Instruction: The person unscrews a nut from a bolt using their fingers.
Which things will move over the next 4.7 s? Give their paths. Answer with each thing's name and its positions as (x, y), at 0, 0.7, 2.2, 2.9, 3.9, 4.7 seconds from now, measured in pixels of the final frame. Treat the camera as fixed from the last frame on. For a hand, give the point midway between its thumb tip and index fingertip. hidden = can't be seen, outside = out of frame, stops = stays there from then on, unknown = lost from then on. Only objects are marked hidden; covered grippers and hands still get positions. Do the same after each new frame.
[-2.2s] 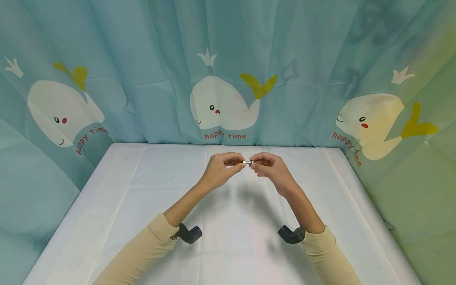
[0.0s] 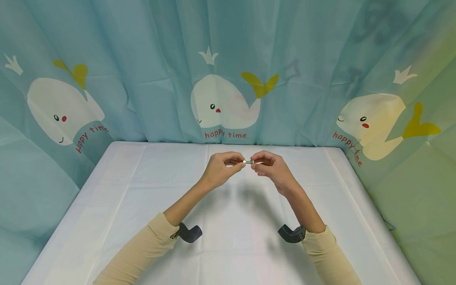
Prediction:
silver metal bolt: (247, 162) (247, 162) (247, 162) (246, 161) (238, 178) (234, 186)
small silver nut: (252, 162) (253, 163) (253, 162) (254, 161) (250, 178) (247, 185)
left hand: (245, 164) (245, 164) (245, 164) (243, 164) (236, 180) (233, 185)
right hand: (252, 163) (251, 162) (251, 161) (254, 162) (249, 179) (247, 187)

